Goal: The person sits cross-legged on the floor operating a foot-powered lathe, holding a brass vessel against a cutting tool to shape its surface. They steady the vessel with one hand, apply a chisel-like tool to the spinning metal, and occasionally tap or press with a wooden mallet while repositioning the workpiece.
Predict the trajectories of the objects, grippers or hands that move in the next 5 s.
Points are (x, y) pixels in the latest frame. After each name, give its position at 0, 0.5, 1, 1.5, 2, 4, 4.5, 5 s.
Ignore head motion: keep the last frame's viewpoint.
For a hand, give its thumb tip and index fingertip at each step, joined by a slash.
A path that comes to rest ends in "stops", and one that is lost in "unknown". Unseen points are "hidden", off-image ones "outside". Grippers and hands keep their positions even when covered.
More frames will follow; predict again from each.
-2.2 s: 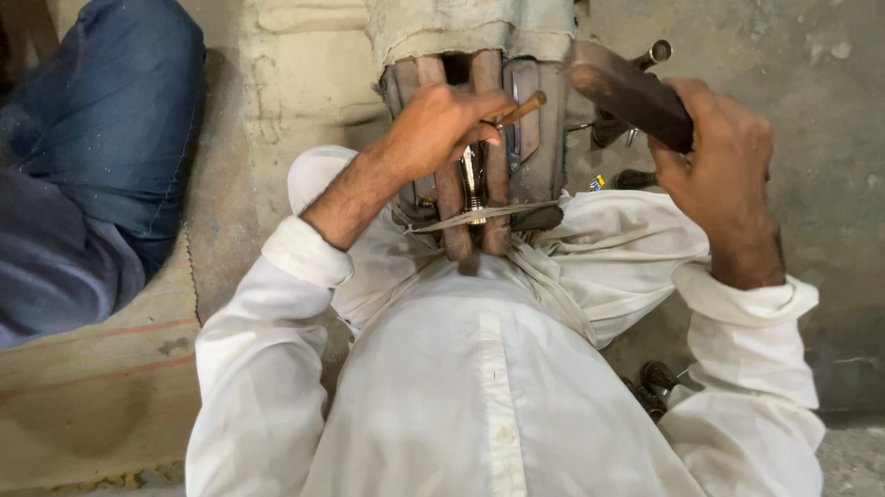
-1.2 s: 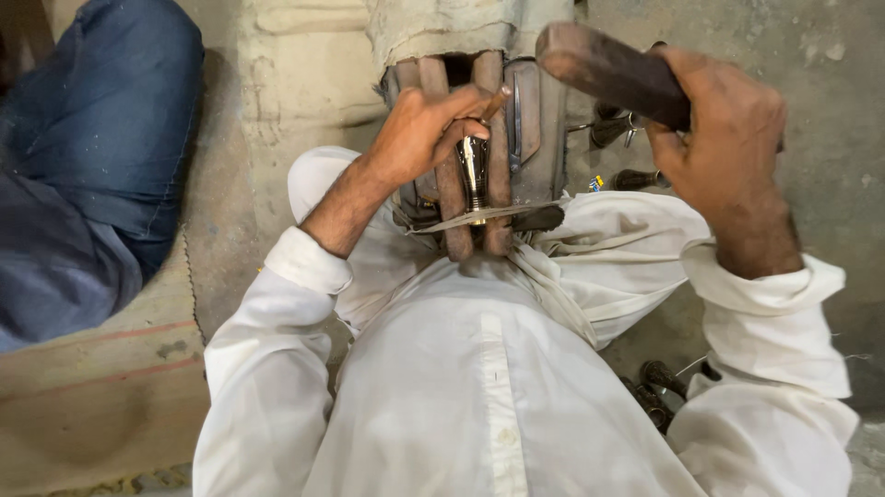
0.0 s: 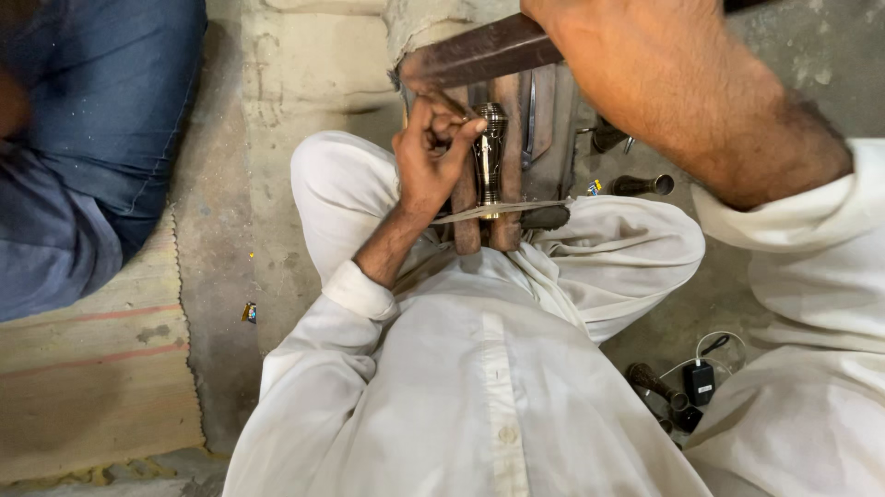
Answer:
dark wooden mallet stick: (550, 36) (498, 99) (547, 89) (666, 103) (726, 109) (562, 53) (510, 100) (589, 98)
small engraving chisel: (445, 105) (390, 101) (499, 83) (533, 100) (539, 111) (429, 113) (413, 109) (502, 99)
left hand: (474, 117)/(452, 112) (423, 129)/(407, 103) (497, 118)/(498, 87) (521, 131)/(526, 94) (523, 139)/(531, 106) (457, 123)/(441, 105) (441, 138)/(425, 106) (508, 129)/(498, 91)
right hand: (573, 39)/(566, 17) (470, 131)/(490, 102) (506, 118)/(506, 99) (645, 127)/(659, 80) (667, 132)/(695, 108) (554, 71)/(535, 32) (472, 133)/(488, 115) (563, 126)/(563, 92)

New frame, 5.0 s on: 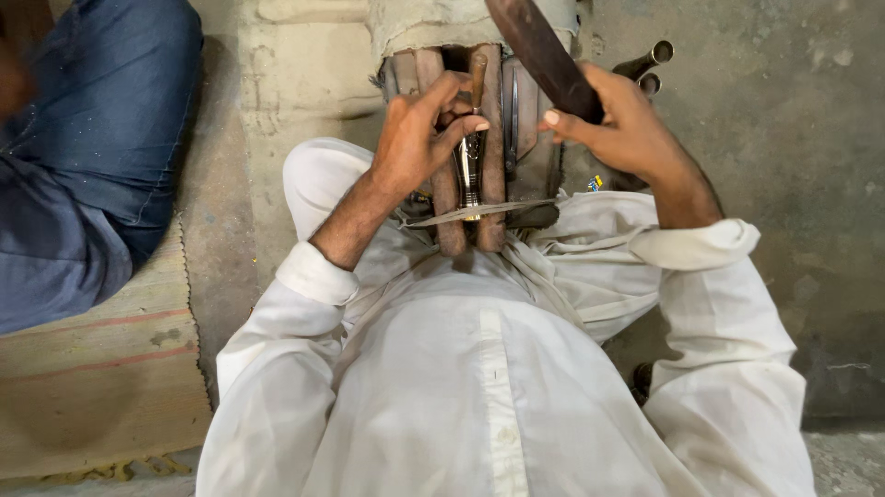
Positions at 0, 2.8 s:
dark wooden mallet stick: (567, 86) (605, 15)
small engraving chisel: (477, 91) (443, 104)
left hand: (485, 122)/(472, 84) (467, 126)/(449, 99)
right hand: (541, 116)/(540, 81) (599, 44)/(602, 7)

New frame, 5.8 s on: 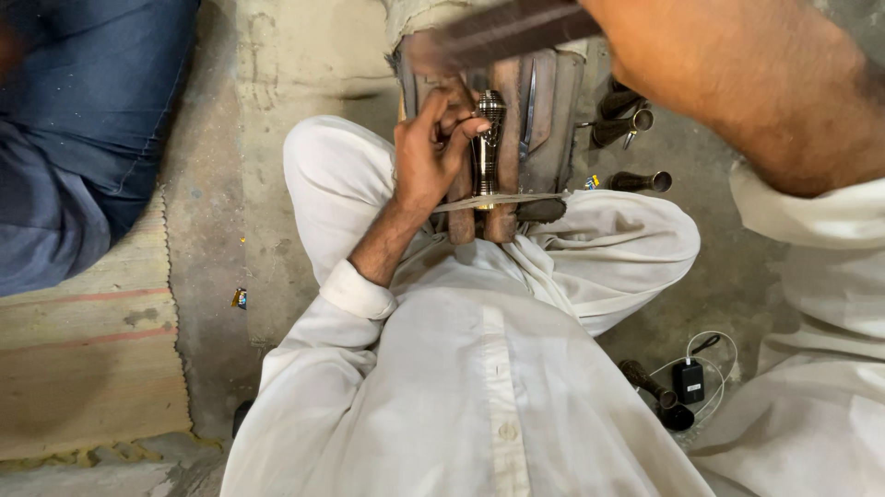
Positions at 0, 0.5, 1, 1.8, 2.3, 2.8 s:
dark wooden mallet stick: hidden (662, 37) (694, 83) hidden hidden (473, 37)
small engraving chisel: (463, 97) (493, 95) (515, 112) (450, 103) (430, 106) (429, 113)
left hand: (482, 121)/(465, 94) (497, 124)/(489, 86) (505, 139)/(512, 103) (472, 122)/(455, 100) (463, 122)/(442, 114) (456, 122)/(434, 114)

